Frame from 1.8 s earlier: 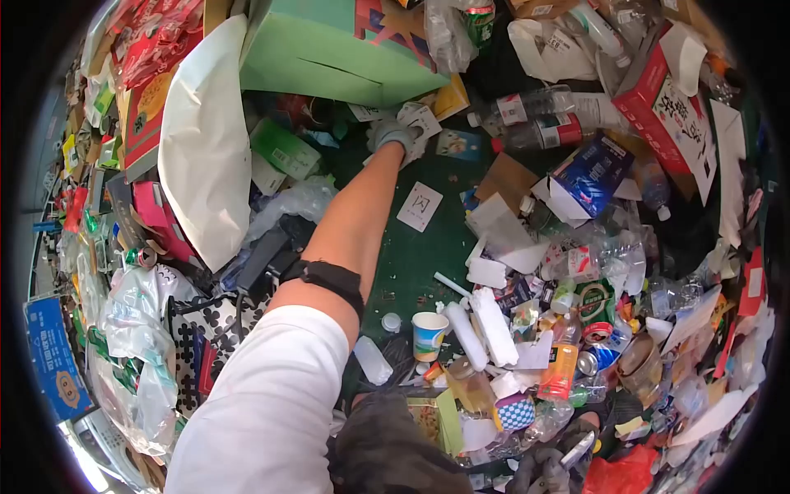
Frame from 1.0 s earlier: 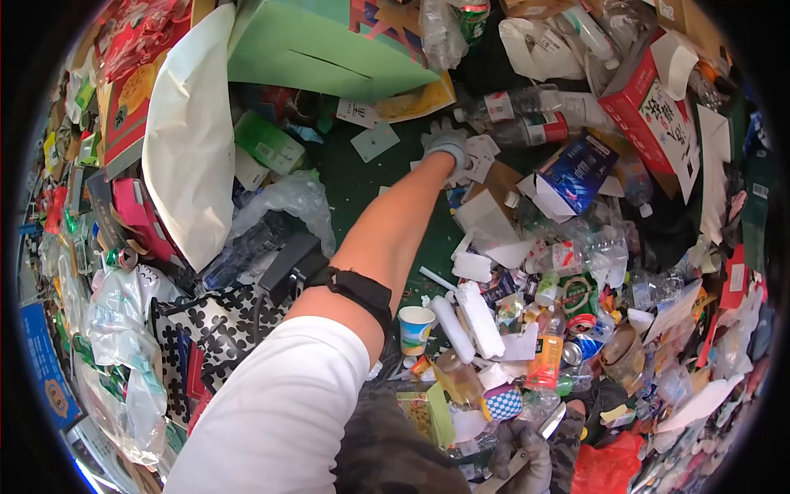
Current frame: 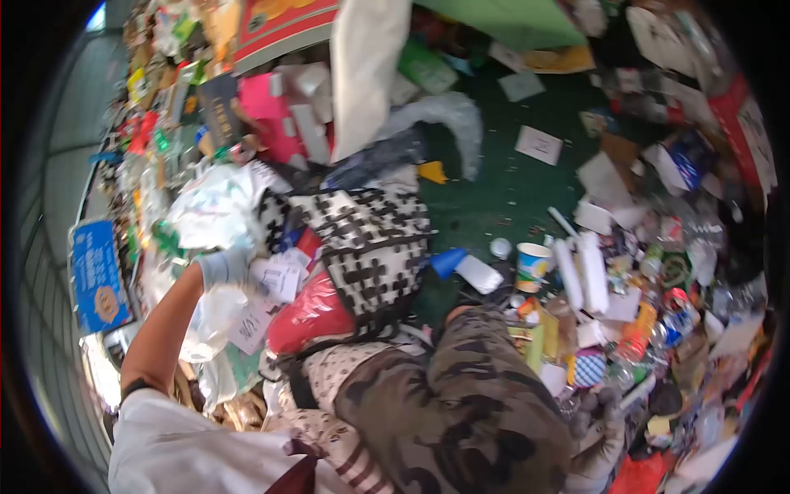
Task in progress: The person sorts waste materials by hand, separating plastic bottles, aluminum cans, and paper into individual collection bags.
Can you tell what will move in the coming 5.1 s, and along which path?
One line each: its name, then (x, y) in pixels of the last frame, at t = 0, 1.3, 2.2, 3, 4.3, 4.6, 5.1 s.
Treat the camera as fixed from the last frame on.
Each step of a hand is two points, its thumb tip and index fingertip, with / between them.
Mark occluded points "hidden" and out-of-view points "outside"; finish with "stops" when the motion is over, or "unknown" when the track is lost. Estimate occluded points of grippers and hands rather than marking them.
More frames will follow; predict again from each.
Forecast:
bunch of printed paper packets: hidden hidden hidden (577, 255) (595, 211) (597, 219) (604, 241)
small knife: (636, 394) hidden (601, 308) (581, 292) (592, 300) (596, 271) (595, 302)
small white foam block: (594, 216) (594, 216) (594, 216) (567, 213) (519, 148) stops
triangular white foam piece: hidden hidden (614, 252) hidden (552, 142) stops
long white foam block: (594, 272) (601, 283) (612, 294) stops
left hand: (264, 298)/(271, 268) (533, 168)/(528, 139) (597, 251)/(597, 247) (596, 254)/(595, 233) (599, 219)/(602, 214) (603, 226)/(605, 205) (615, 230)/(605, 213)
right hand: (615, 406)/(605, 392) (611, 316)/(618, 304) (595, 314)/(590, 318) (576, 294)/(582, 288) (589, 322)/(584, 325) (596, 279)/(588, 286) (597, 264)/(594, 266)

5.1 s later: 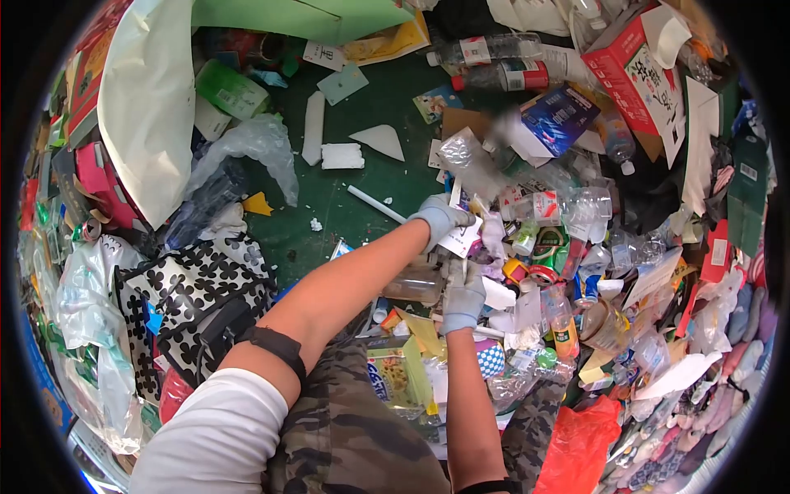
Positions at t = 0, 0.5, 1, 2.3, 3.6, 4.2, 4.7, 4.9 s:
pale blue card: (342, 84) (342, 84) (342, 84) (342, 84) (419, 144) hidden hidden hidden
bunch of printed paper packets: (460, 235) (342, 239) (135, 377) hidden hidden hidden hidden hidden
brown cardboard piece: (467, 122) (467, 122) (467, 122) (467, 122) (467, 122) (482, 147) (468, 191) (453, 203)
small knife: (461, 306) (465, 352) hidden hidden (541, 192) (534, 232) (525, 269) (521, 284)
silver foil pouch: (472, 164) (472, 164) (472, 164) (472, 164) (493, 158) (463, 234) stops
left hand: (470, 220)/(457, 203) (331, 251)/(342, 212) (130, 387)/(127, 361) (367, 128)/(357, 91) (416, 163)/(413, 124) (477, 160)/(471, 112) (458, 185)/(455, 157) (444, 200)/(442, 172)
right hand: (455, 264)/(453, 264) (471, 385)/(469, 383) (438, 412)/(442, 404) (451, 363)/(443, 359) (548, 216)/(536, 214) (454, 238)/(446, 238) (488, 285)/(477, 282) (512, 309)/(519, 304)

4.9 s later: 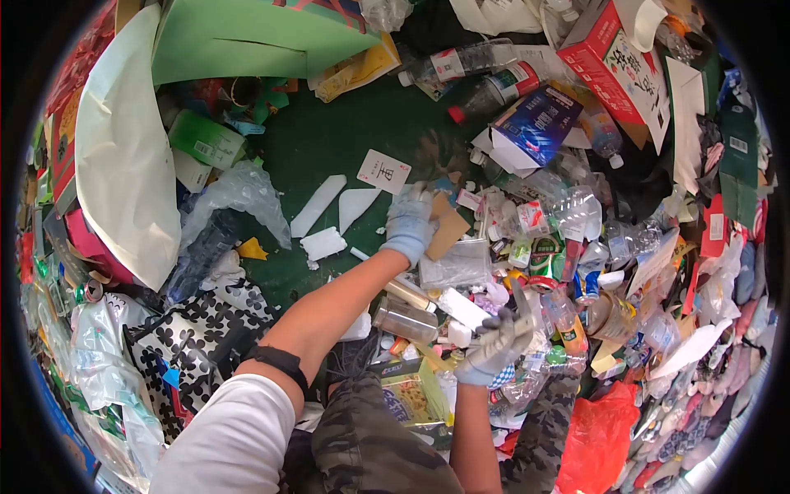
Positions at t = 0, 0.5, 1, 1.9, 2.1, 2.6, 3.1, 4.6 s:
brown cardboard piece: (444, 226) (438, 234) (444, 235) (411, 250) (365, 221) (395, 286) (398, 302) hidden
small knife: (520, 300) (479, 278) hidden hidden (423, 288) (437, 340) hidden (524, 409)
silver foil pouch: (456, 264) (456, 264) (465, 277) (435, 271) (436, 283) stops
left hand: (435, 223)/(429, 195) (425, 231)/(416, 202) (435, 234)/(426, 196) (412, 249)/(405, 228) (360, 215)/(361, 200) (386, 275)/(397, 241) (392, 280)/(412, 251) (337, 320)/(332, 263)
right hand: (513, 327)/(519, 319) (473, 301)/(483, 300) (457, 284)/(453, 302) (418, 277)/(418, 276) (433, 299)/(433, 300) (443, 355)/(450, 343) (429, 445)/(413, 436) (508, 430)/(487, 431)

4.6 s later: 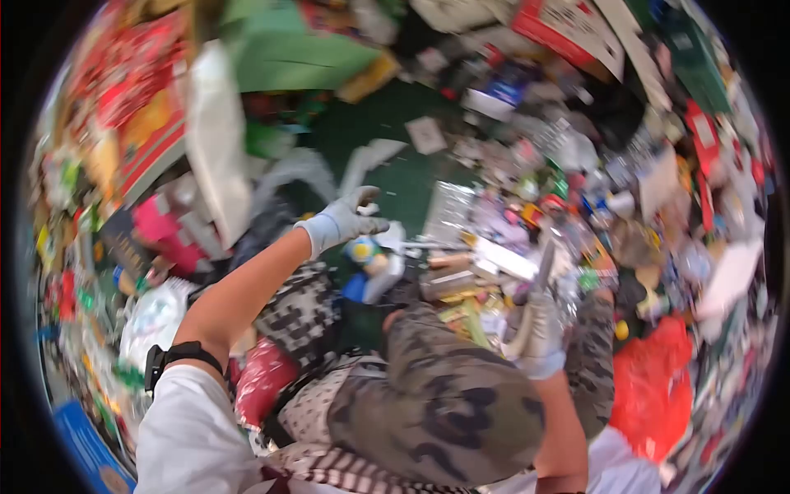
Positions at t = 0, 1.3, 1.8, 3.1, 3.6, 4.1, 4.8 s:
green cookie box: (463, 321) (469, 211) (208, 340) (226, 377) (231, 366) (236, 361) (241, 415)
colorful checkered paper piece: (528, 270) (528, 270) (528, 270) (528, 270) (520, 252) (492, 352) hidden
left hand: (381, 228)/(373, 193) (440, 196)/(440, 178) (185, 344)/(168, 327) (262, 419)/(254, 405) (253, 413)/(245, 401) (255, 390)/(262, 376) (247, 338)/(242, 310)
right hand: (537, 291)/(520, 301) (549, 279)/(548, 264) (488, 350)/(491, 344) (538, 295)/(542, 293) (522, 254)/(532, 243) (497, 340)/(508, 329) (630, 462)/(638, 442)

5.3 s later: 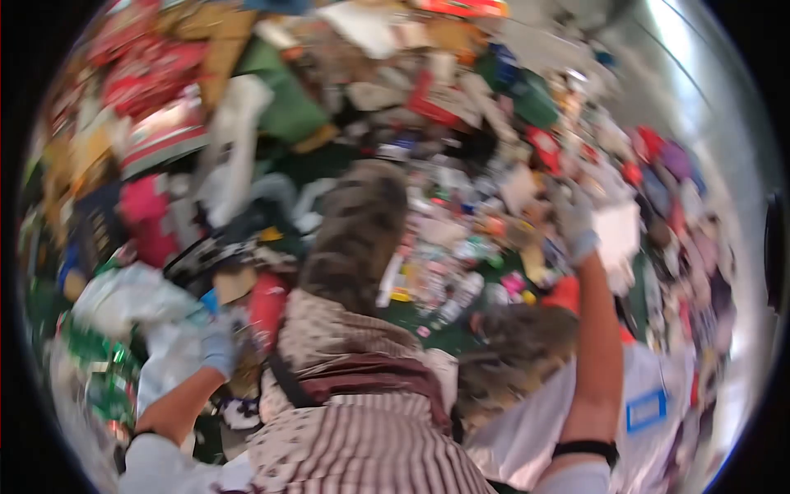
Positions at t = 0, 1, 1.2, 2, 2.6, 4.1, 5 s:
blue carton: (401, 146) (401, 146) (401, 146) (375, 142) (217, 258) (227, 288) (225, 286)
translucent plastic bag: (272, 191) (272, 191) (272, 191) (272, 191) (272, 191) (272, 191) (337, 187)
small knife: hidden (497, 175) (514, 142) (491, 120) hidden hidden hidden
left hand: (242, 336)/(235, 320) (234, 281)/(235, 283) (349, 134)/(340, 140) (347, 141)/(347, 143) (164, 327)/(169, 310) (244, 324)/(246, 305) (323, 185)/(324, 178)
right hand: (550, 182)/(546, 181) (509, 146)/(496, 142) (514, 146)/(496, 139) (488, 127)/(475, 126) (441, 128)/(430, 125) (514, 134)/(503, 126) (495, 123)/(486, 123)

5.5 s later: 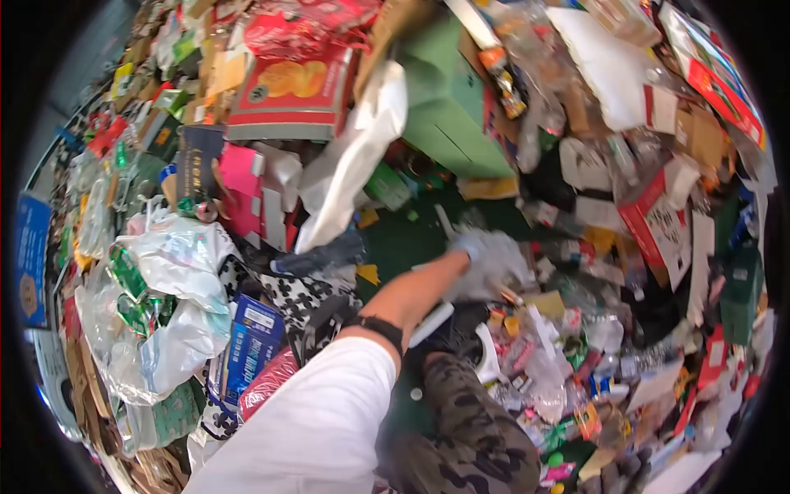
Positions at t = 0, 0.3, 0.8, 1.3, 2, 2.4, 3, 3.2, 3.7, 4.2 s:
translucent plastic bag: (496, 262) (504, 289) (504, 289) (553, 311) (594, 329) outside outside outside hidden hidden
large white bag: (355, 154) (355, 154) (411, 257) (265, 22) outside hidden hidden hidden hidden hidden
left hand: (481, 240)/(480, 230) (474, 261)/(480, 232) (393, 360)/(406, 358) outside (578, 435)/(608, 415) (550, 443)/(578, 429) (547, 450)/(560, 434) (538, 449)/(550, 434) (530, 448)/(545, 435) (520, 450)/(534, 432)
right hand: (644, 467)/(640, 456) (661, 443)/(649, 445) (645, 458)/(648, 430) (641, 440)/(634, 427) (624, 432)/(631, 415) outside outside outside outside outside

